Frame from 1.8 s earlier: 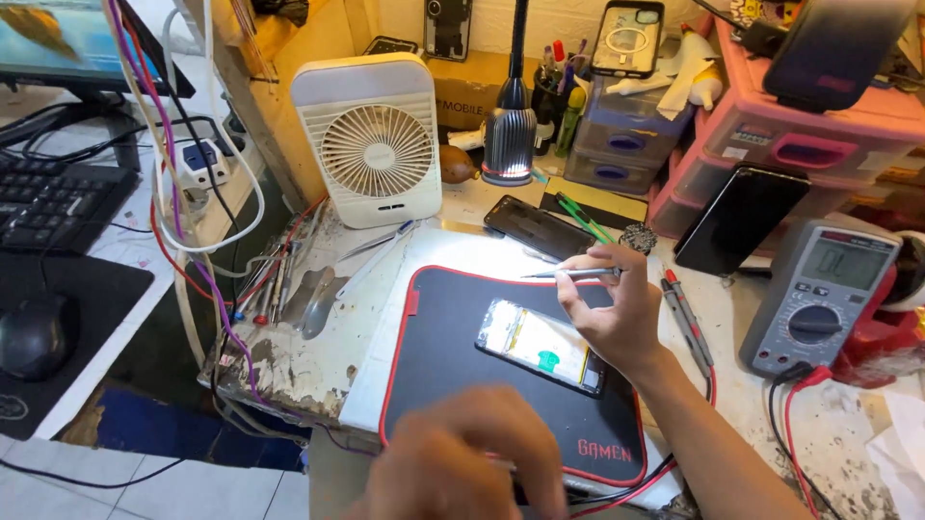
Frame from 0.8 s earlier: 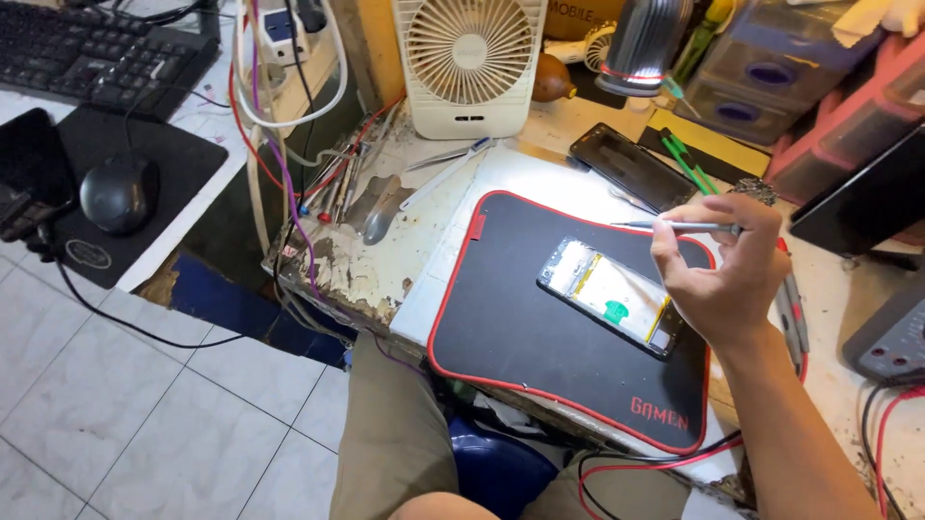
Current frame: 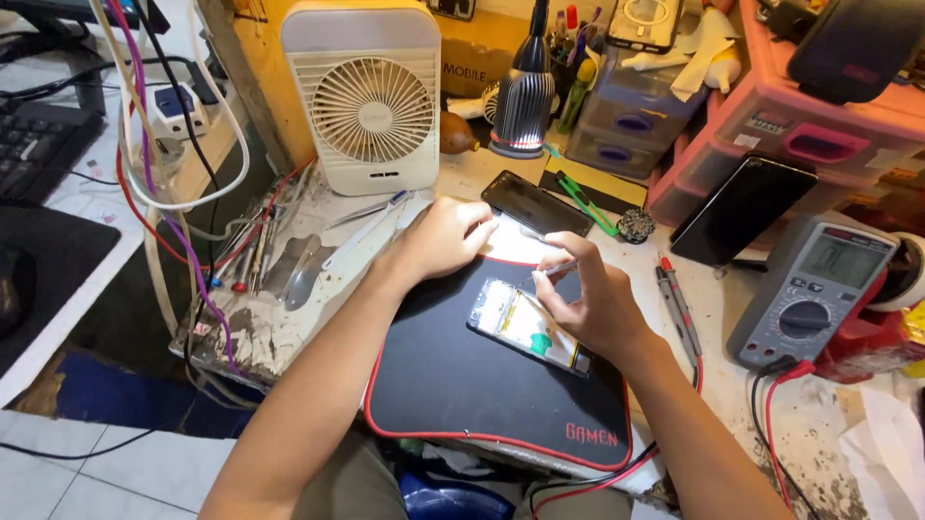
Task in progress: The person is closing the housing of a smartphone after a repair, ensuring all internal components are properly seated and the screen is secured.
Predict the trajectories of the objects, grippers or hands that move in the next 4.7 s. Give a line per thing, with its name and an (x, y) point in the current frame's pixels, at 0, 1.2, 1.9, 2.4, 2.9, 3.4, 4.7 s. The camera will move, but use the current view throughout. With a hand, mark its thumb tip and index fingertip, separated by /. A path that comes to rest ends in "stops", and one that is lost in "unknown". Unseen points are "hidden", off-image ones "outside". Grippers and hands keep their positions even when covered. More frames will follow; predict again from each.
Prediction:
left hand: (493, 226)/(484, 234) (514, 280)/(530, 275) (517, 282)/(520, 275) (521, 280)/(524, 275) (523, 279)/(527, 273) (520, 277)/(524, 273) (483, 245)/(491, 251)
right hand: (539, 280)/(548, 241) (559, 262)/(588, 234) (565, 259)/(596, 233) (564, 261)/(593, 235) (561, 261)/(590, 235) (561, 261)/(588, 237) (536, 275)/(549, 240)

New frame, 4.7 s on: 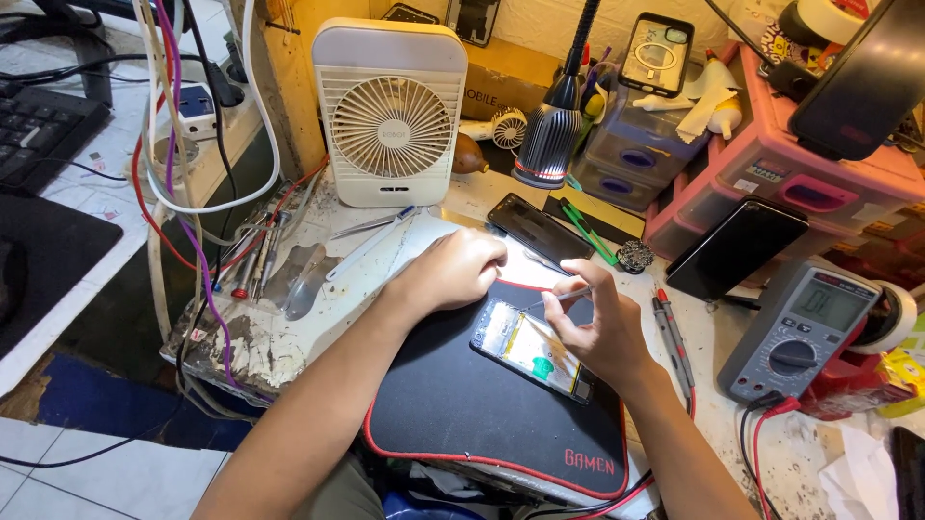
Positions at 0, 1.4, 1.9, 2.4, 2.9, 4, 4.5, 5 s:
silver precision screwdriver: (569, 292) (555, 279) (558, 283) (551, 284) (546, 277) (553, 273) (472, 269) (441, 259)
left hand: (494, 264)/(500, 270) (497, 269)/(497, 275) (497, 270)/(497, 276) (497, 268)/(496, 275) (496, 267)/(500, 274) (488, 253)/(498, 268) (461, 231)/(482, 250) (460, 235)/(481, 251)
right hand: (547, 298)/(564, 265) (533, 294)/(548, 259) (537, 301)/(544, 265) (535, 295)/(545, 264) (530, 285)/(534, 262) (540, 277)/(578, 260) (463, 277)/(466, 263) (431, 270)/(438, 246)

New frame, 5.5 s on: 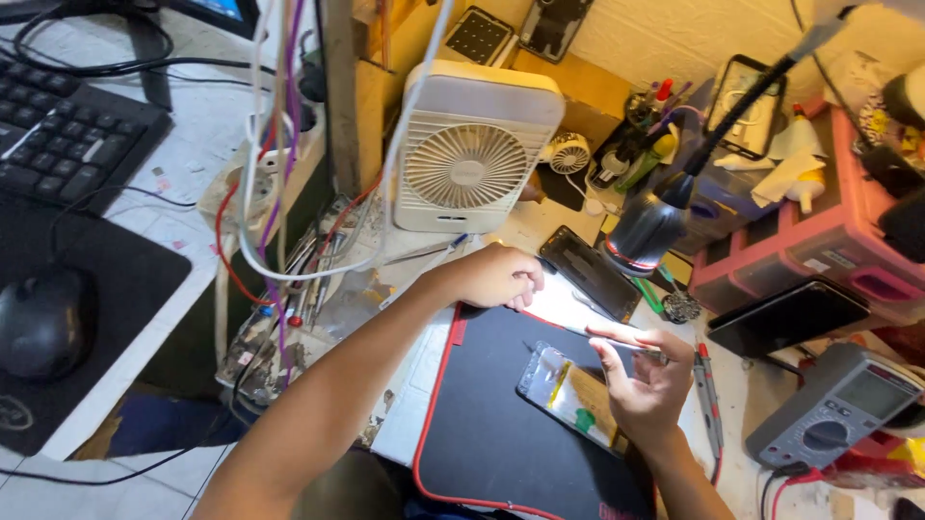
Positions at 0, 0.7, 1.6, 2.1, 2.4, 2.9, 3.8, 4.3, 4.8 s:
opened smartphone with exposed battery: (578, 400) (578, 400) (578, 400) (578, 400) (578, 400) (578, 400) (579, 383) stops
silver precision screwdriver: (619, 342) (647, 345) (646, 346) (645, 346) (646, 347) (652, 346) (625, 370) (612, 364) (605, 361)
left hand: (520, 278)/(536, 297) (596, 322)/(588, 319) (593, 320)/(590, 319) (591, 324)/(590, 318) (587, 324)/(590, 318) (582, 357)/(588, 322) (542, 386)/(569, 327) (547, 377)/(563, 330) (547, 380)/(563, 332)
right hand: (597, 348)/(640, 341) (629, 353)/(678, 349) (628, 358)/(676, 351) (627, 358)/(675, 351) (627, 353)/(679, 347) (629, 353)/(686, 345) (609, 363)/(651, 351) (592, 354)/(623, 340) (586, 356)/(615, 337)

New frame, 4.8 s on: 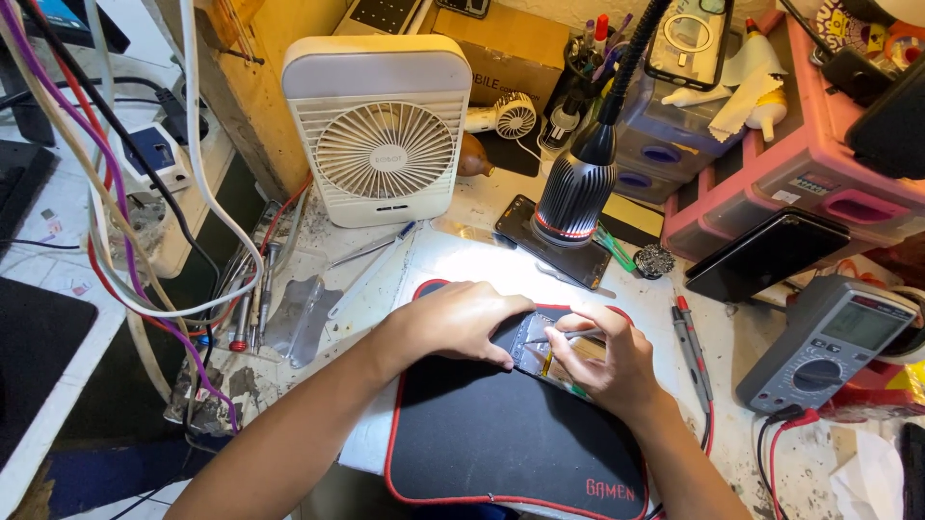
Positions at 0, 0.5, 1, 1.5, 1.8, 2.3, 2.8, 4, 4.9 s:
opened smartphone with exposed battery: (549, 357) (538, 356) (535, 353) (536, 352) (535, 356) (530, 355) (533, 352) (582, 370) (589, 350)
silver precision screwdriver: (567, 335) (539, 364) (511, 386) (510, 391) (520, 383) (530, 377) (566, 393) outside (899, 350)
left hand: (511, 364)/(525, 310) (508, 371)/(532, 307) (507, 369)/(537, 303) (506, 370)/(528, 307) (506, 371)/(526, 315) (506, 371)/(528, 310) (505, 374)/(534, 307) (515, 386)/(526, 319) (518, 339)/(551, 275)
right hand: (549, 333)/(572, 310) (532, 340)/(555, 307) (535, 338)/(552, 301) (535, 336)/(558, 303) (542, 334)/(550, 299) (533, 343)/(543, 307) (537, 343)/(551, 313) (668, 299)/(711, 291) (693, 288)/(756, 263)

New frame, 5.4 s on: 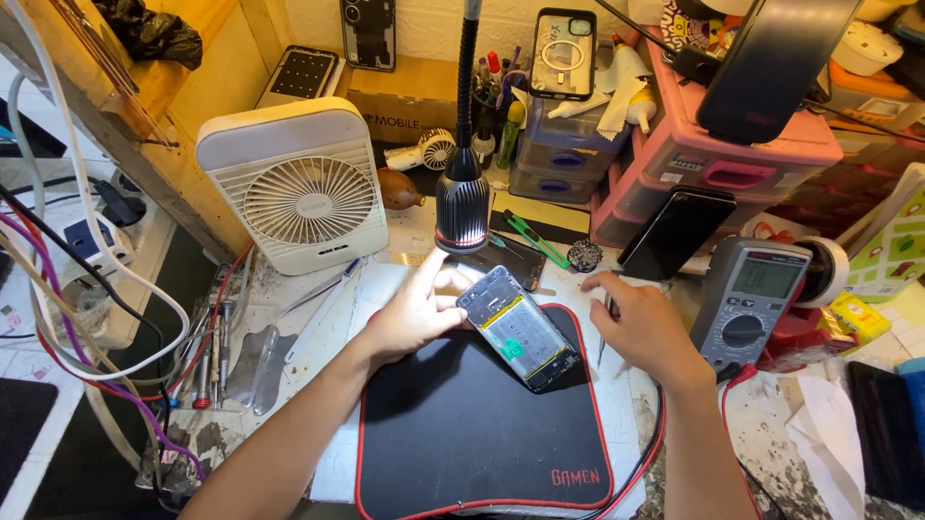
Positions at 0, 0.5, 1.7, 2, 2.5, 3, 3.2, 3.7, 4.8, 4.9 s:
opened smartphone with exposed battery: (517, 328) (522, 329) (538, 344) (530, 346) (464, 336) (478, 326) (469, 323) (469, 324) (477, 311) (499, 323)
silver precision screwdriver: (604, 326) (644, 389) stops
left hand: (466, 318)/(455, 231) (479, 301)/(461, 229) (514, 363)/(510, 369) (502, 368)/(499, 374) (440, 356)/(436, 370) (458, 331)/(460, 339) (482, 327)/(487, 341) (464, 345)/(479, 339) (477, 306)/(479, 306) (484, 311)/(479, 314)
right hand: (596, 304)/(586, 293) (587, 316)/(576, 319) (552, 365)/(534, 339) (546, 363)/(533, 345) (481, 344)/(476, 326) (490, 342)/(487, 312) (482, 349)/(471, 320) (487, 348)/(472, 329) (507, 331)/(484, 309) (517, 318)/(496, 319)

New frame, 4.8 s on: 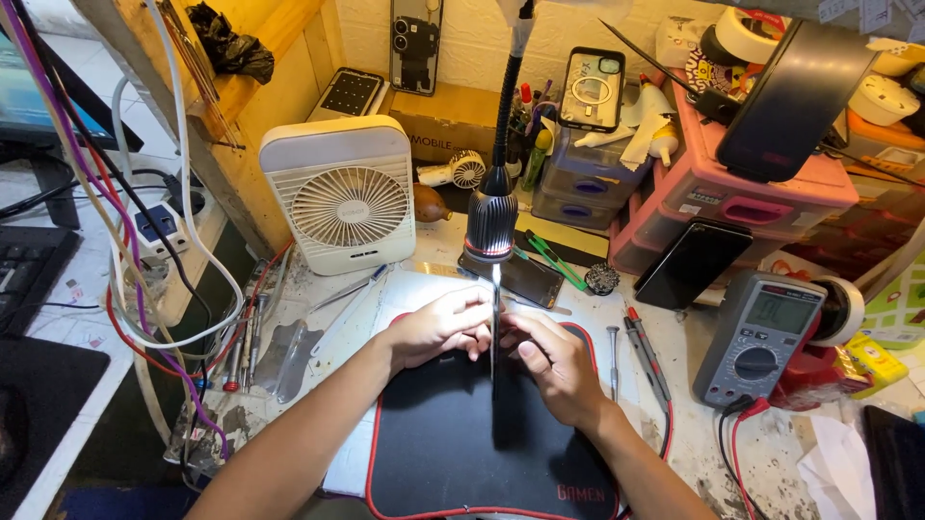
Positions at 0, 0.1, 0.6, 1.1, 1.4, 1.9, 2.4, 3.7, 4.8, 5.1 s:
opened smartphone with exposed battery: (496, 321) (516, 335) (516, 326) (517, 326) (525, 331) (521, 322) (529, 327) (484, 321) (493, 315) (492, 311)
black phone back cover: (520, 276) (520, 276) (520, 276) (520, 276) (520, 276) (520, 276) (520, 276) hidden (533, 306) (532, 305)
left hand: (497, 316)/(498, 317) (502, 322)/(497, 325) (496, 310)/(491, 320) (502, 316)/(502, 327) (506, 321)/(505, 330) (501, 317)/(505, 324) (506, 326)/(505, 335) (480, 293)/(513, 291) (485, 301)/(485, 272) (480, 296)/(482, 268)
right hand: (524, 341)/(503, 320) (534, 331)/(513, 330) (555, 310)/(538, 302) (546, 318)/(548, 312) (547, 319)/(554, 318) (529, 355)/(548, 308) (547, 324)/(558, 332) (546, 322)/(546, 315) (524, 357)/(514, 305) (518, 366)/(504, 316)

